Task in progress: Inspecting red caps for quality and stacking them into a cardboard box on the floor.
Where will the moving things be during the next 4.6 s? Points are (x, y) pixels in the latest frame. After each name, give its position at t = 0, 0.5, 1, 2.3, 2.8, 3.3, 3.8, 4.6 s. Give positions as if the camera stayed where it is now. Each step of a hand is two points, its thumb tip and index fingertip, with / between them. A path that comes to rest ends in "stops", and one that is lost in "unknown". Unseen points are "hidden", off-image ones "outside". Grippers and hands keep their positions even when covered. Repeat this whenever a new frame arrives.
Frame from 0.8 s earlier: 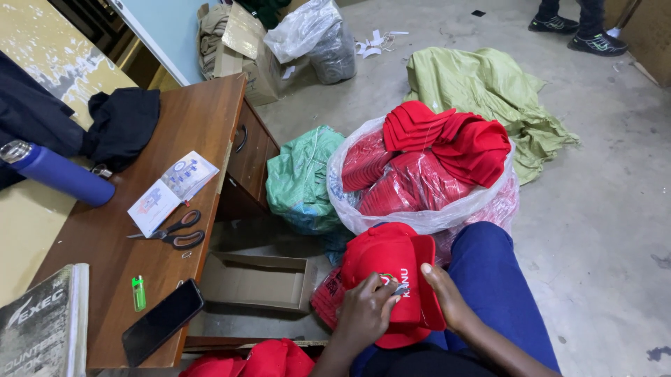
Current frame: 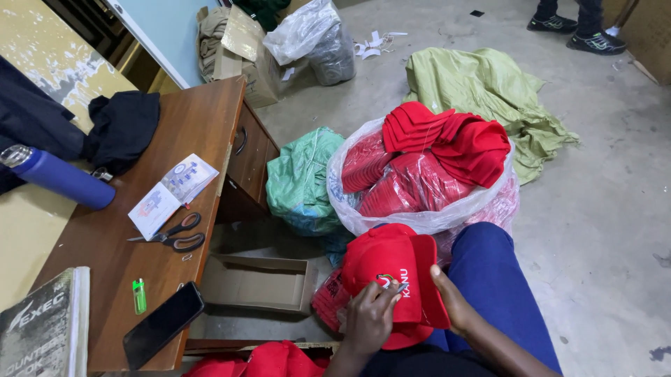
small purple thread snips: (398, 290) (391, 298) (367, 293) (370, 288) (371, 288) (372, 285) (385, 297) (391, 296)
left hand: (393, 298)/(398, 285) (392, 301)/(392, 280) (372, 297)/(375, 279) (369, 294)/(372, 282) (370, 293)/(374, 281) (370, 293)/(373, 279) (380, 304)/(383, 286) (385, 304)/(391, 292)

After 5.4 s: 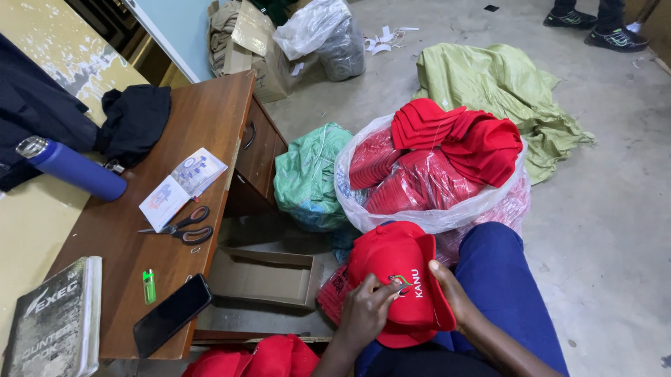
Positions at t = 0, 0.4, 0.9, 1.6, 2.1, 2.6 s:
small purple thread snips: (397, 291) (354, 292) (383, 297) (398, 302) stops
left hand: (393, 296)/(398, 285) (374, 296)/(379, 285) (397, 289)/(395, 264) (404, 309)/(406, 288) stops

